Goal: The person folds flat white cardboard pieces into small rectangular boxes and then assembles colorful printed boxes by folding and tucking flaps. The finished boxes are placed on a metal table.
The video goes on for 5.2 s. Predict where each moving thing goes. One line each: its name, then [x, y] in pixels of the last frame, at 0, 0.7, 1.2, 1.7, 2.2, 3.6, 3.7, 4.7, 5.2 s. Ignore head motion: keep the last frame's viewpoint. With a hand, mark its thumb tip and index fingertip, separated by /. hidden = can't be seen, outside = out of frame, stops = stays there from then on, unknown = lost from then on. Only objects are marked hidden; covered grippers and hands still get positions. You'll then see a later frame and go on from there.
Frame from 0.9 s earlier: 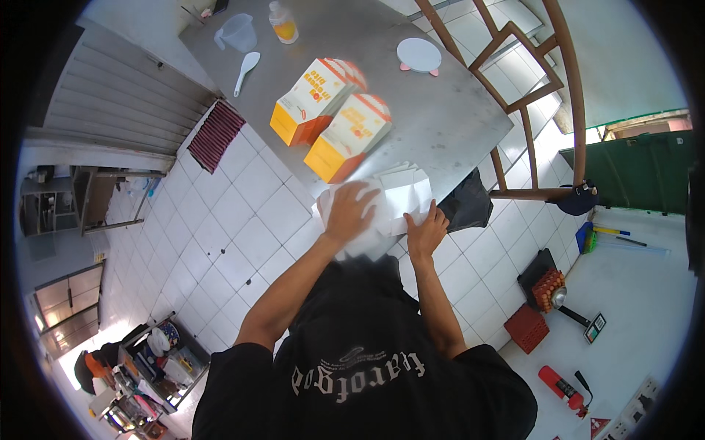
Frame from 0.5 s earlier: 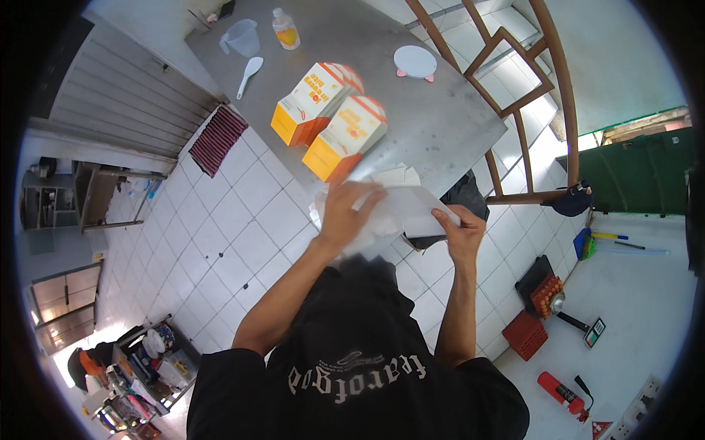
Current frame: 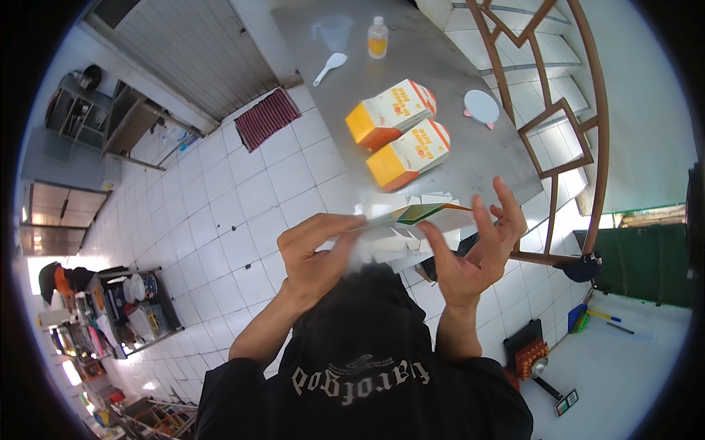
printed cardboard food box blank: [403, 223] [402, 233] [407, 220] [295, 193] [239, 227] [209, 259] [209, 259] [226, 240] [227, 236]
left hand: [356, 227]/[359, 218] [405, 201]/[401, 181] [401, 202]/[399, 179] [290, 243]/[279, 234] [232, 282]/[225, 266] [202, 257]/[197, 251] [203, 257]/[199, 250] [218, 254]/[212, 241] [233, 254]/[226, 235]
right hand: [428, 224]/[461, 210] [444, 206]/[445, 200] [448, 192]/[446, 183] [335, 233]/[338, 208] [256, 272]/[248, 247] [237, 226]/[228, 224] [238, 229]/[228, 228] [250, 202]/[251, 198] [258, 208]/[260, 199]

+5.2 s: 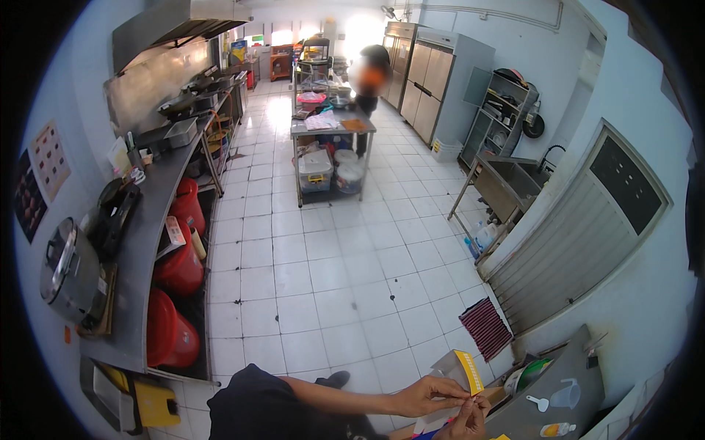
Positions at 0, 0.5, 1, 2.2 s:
printed cardboard food box blank: [456, 379] [460, 405] [457, 392] [395, 384]
left hand: [458, 404]/[471, 396] [447, 384]/[458, 397] [446, 373]/[452, 370] [419, 395]/[429, 378]
right hand: [469, 401]/[473, 399] [486, 420]/[496, 423] [490, 418]/[529, 422] [433, 399]/[439, 391]

